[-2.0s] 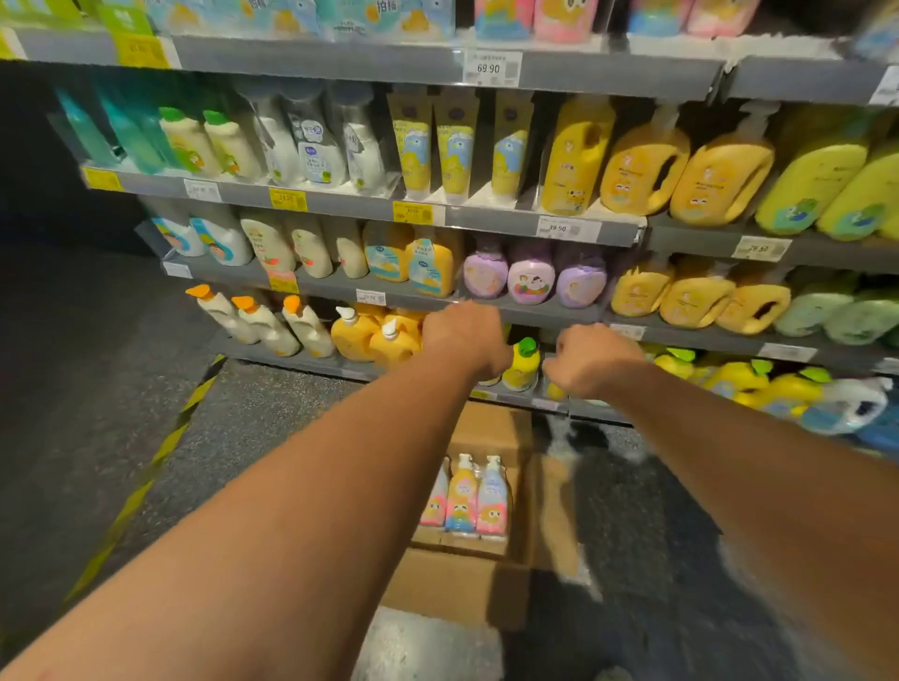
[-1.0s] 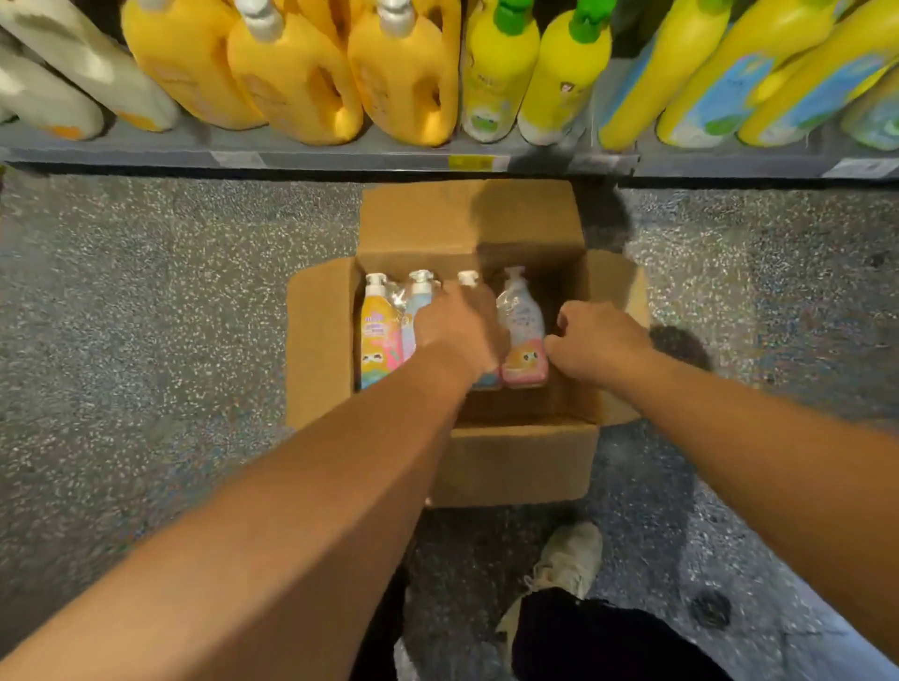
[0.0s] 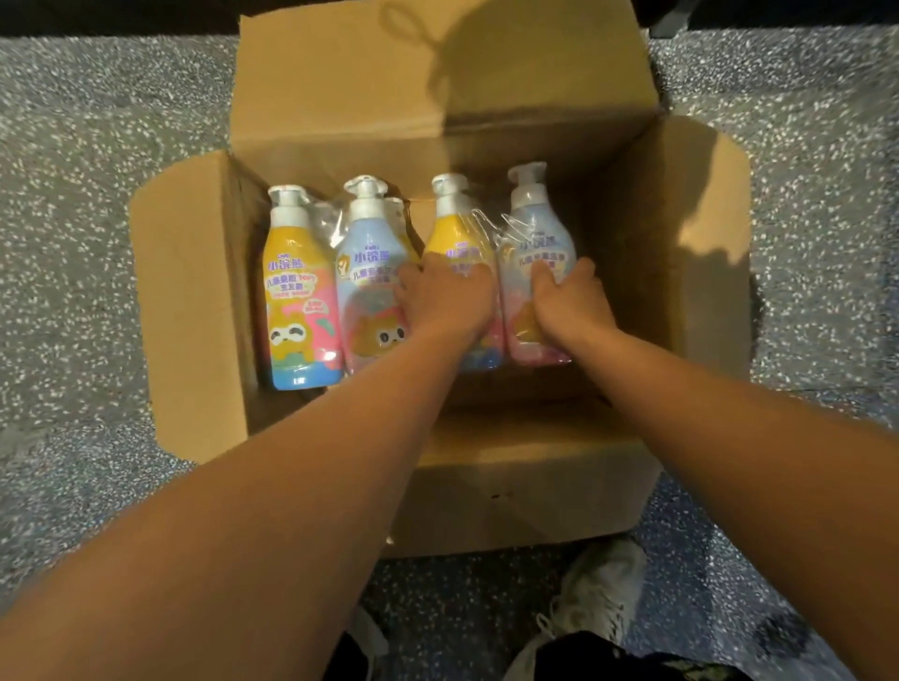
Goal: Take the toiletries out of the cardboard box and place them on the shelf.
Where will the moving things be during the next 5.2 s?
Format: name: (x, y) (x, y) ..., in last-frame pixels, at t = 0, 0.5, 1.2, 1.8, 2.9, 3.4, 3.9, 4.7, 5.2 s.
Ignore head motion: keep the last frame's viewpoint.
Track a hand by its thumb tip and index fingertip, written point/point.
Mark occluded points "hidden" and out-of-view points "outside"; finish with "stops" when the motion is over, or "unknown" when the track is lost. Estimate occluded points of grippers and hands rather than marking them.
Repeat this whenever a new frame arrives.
yellow and blue pump bottle twin pack: (503, 281) (500, 285) (805, 49) hidden hidden hidden hidden hidden hidden
left hand: (471, 263)/(432, 262) (483, 244)/(439, 255) unknown
right hand: (539, 256)/(570, 263) (509, 284)/(532, 278) unknown

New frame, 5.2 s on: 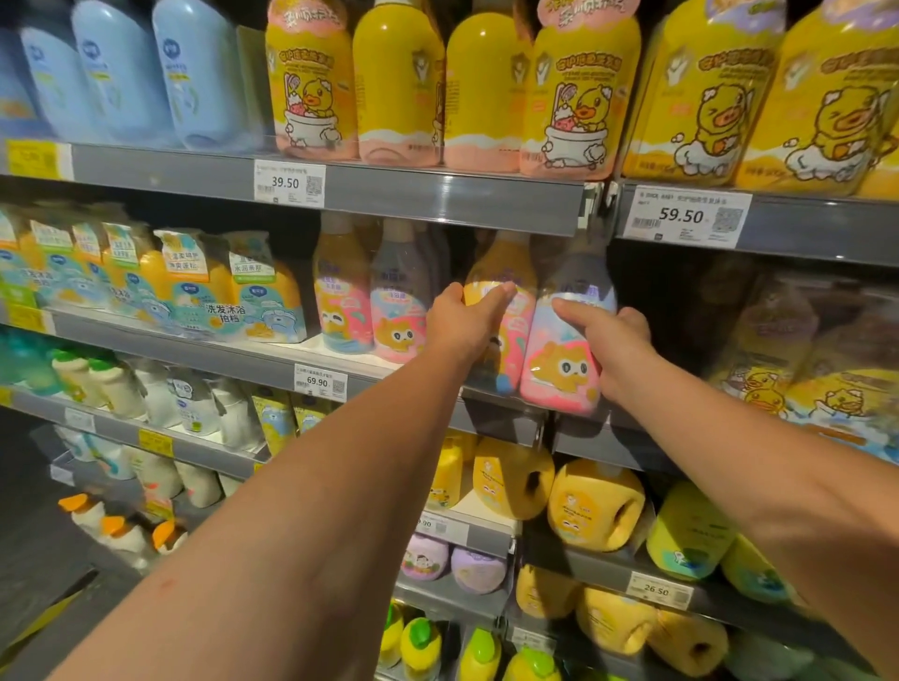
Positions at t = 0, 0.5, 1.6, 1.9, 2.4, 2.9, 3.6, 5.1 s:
yellow and blue pump bottle twin pack: (534, 330) (609, 330) (547, 325) (541, 325) stops
left hand: (505, 279)/(475, 290) (578, 297)/(547, 309) (492, 279)/(485, 293) (481, 272)/(476, 287) (476, 280)/(463, 288) (478, 396)/(462, 372) (313, 614)/(296, 583) outside
right hand: (554, 304)/(592, 312) (626, 311)/(650, 321) (594, 305)/(603, 318) (592, 296)/(599, 309) (595, 299)/(600, 303) (533, 391)/(556, 386) (405, 623)/(438, 618) outside

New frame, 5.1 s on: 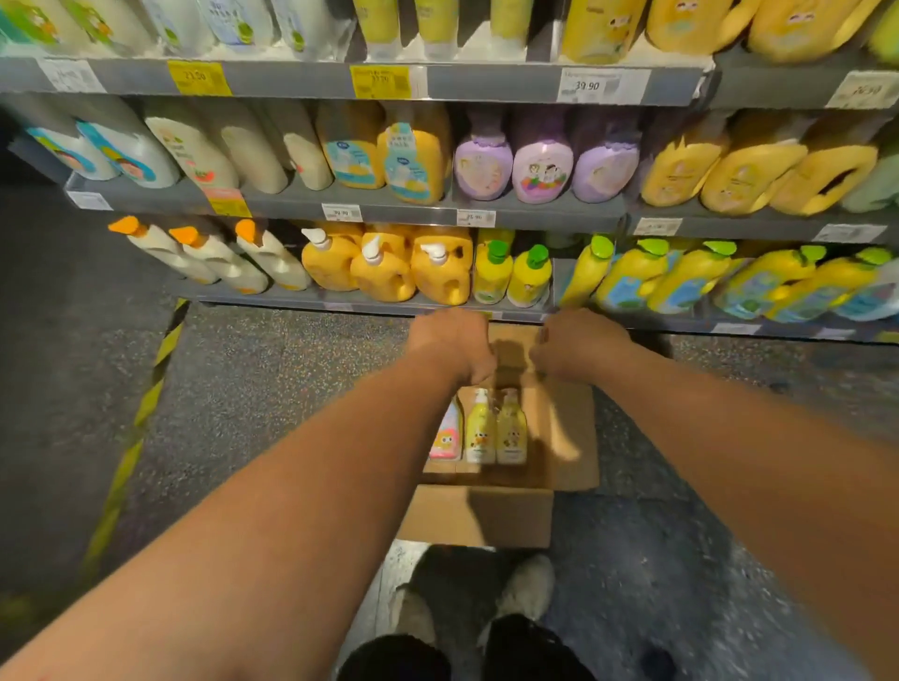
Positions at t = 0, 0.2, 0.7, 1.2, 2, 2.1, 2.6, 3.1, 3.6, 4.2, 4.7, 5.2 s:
yellow and blue pump bottle twin pack: (447, 430) (447, 430) (447, 430) (413, 408) (422, 407) (427, 410) (429, 411) (432, 352) (288, 170) hidden hidden hidden
left hand: (491, 348)/(478, 335) (472, 374)/(458, 365) (427, 419)/(416, 410) (430, 416)/(401, 410) (421, 414)/(409, 419) (423, 411)/(416, 423) (434, 398)/(427, 421) (444, 324)/(432, 338) (379, 135)/(363, 161) unknown
right hand: (529, 346)/(546, 348) (498, 376)/(514, 373) (450, 424)/(459, 421) (439, 423)/(461, 419) (443, 430)/(461, 428) (448, 435)/(464, 433) (455, 418)/(467, 421) (463, 335)/(476, 342) (442, 158)/(471, 170) unknown

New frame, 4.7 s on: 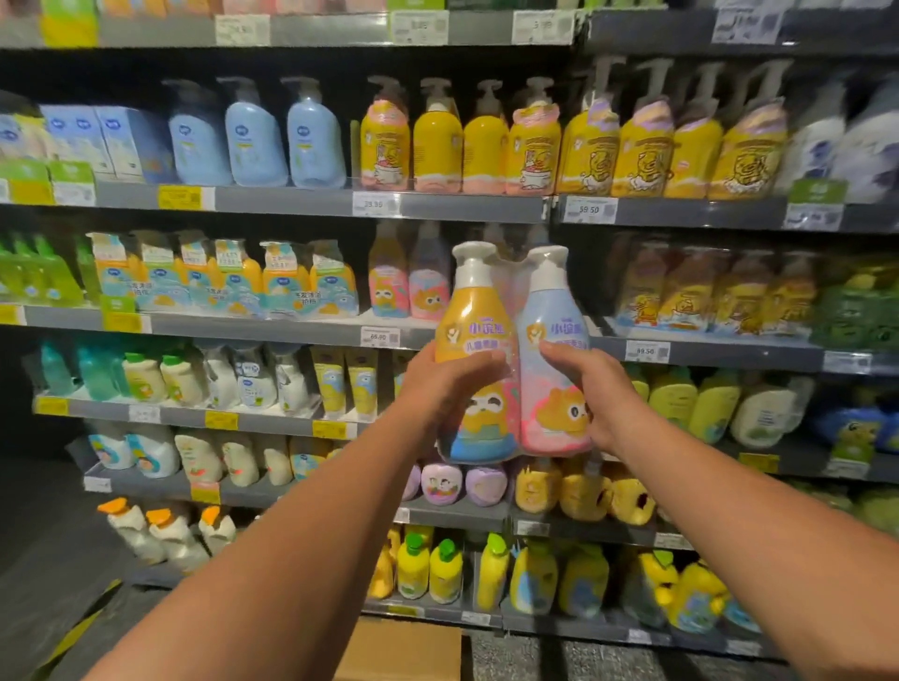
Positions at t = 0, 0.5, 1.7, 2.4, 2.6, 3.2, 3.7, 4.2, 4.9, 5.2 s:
yellow and blue pump bottle twin pack: (514, 365) (576, 332) (581, 299) (586, 286) (582, 282) (570, 282) (596, 281) (585, 279) (578, 274) (586, 276)
left hand: (508, 366)/(490, 355) (591, 311)/(557, 319) (602, 277)/(566, 279) (596, 253)/(564, 257) (597, 261)/(570, 257) (594, 285)/(548, 257) (580, 260)/(585, 264) (570, 263)/(580, 273) (575, 256)/(574, 275) (572, 262)/(591, 268)
right hand: (531, 349)/(539, 352) (593, 301)/(584, 323) (597, 274)/(586, 303) (593, 274)/(580, 286) (591, 271)/(577, 283) (595, 251)/(578, 275) (614, 272)/(592, 281) (604, 274)/(587, 288) (596, 286)/(585, 296) (605, 274)/(584, 291)

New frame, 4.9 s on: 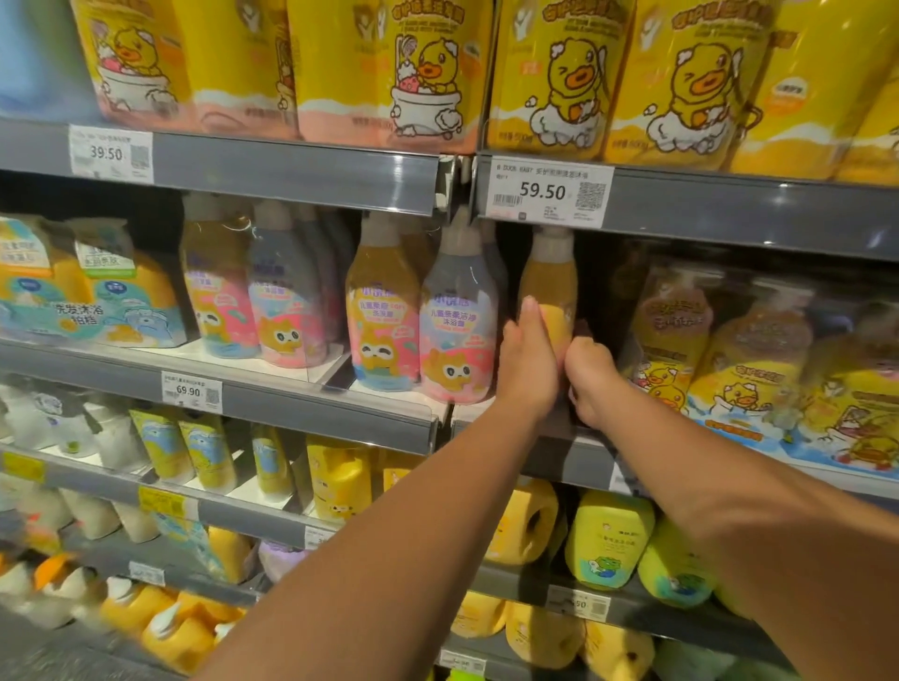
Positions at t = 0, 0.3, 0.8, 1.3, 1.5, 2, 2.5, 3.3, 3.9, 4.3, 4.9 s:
yellow and blue pump bottle twin pack: (549, 309) (558, 316) (538, 305) (536, 294) stops
left hand: (526, 285)/(538, 312) (517, 298)/(559, 311) (496, 292)/(545, 303) (508, 303)/(551, 318) (509, 297)/(544, 316) (542, 325)/(544, 335) (445, 480)/(425, 448) outside outside outside outside
right hand: (577, 335)/(561, 346) (592, 319)/(556, 340) (583, 300)/(543, 307) (572, 313)/(534, 325) (573, 301)/(531, 321) (550, 326)/(521, 345) (484, 480)/(501, 457) outside outside outside outside

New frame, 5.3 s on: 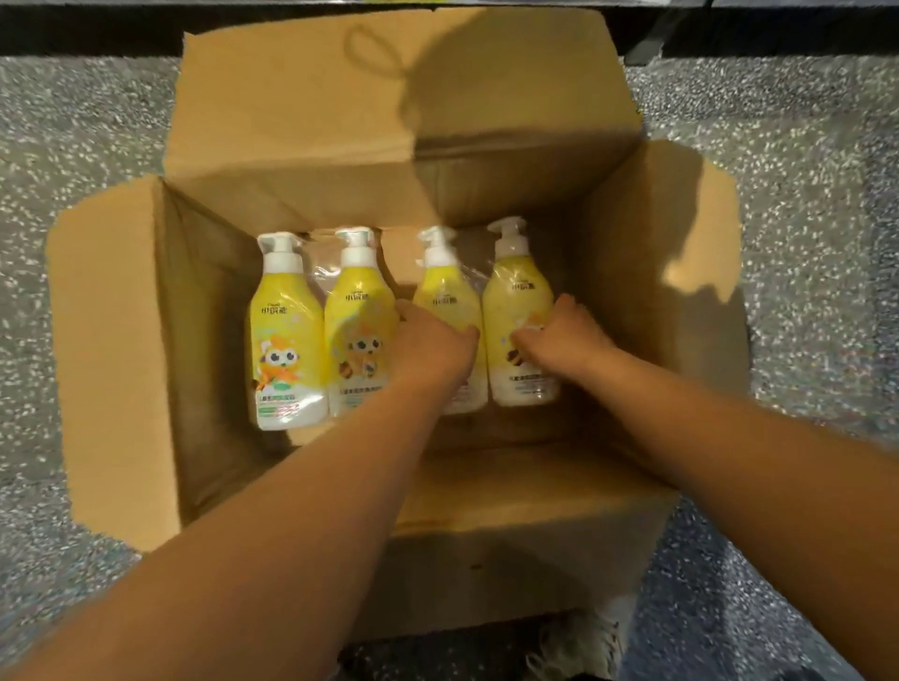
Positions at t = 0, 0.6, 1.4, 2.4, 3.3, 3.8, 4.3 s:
left hand: (472, 323)/(401, 296) (471, 295)/(430, 319) unknown
right hand: (512, 332)/(554, 304) (496, 344)/(519, 317) unknown

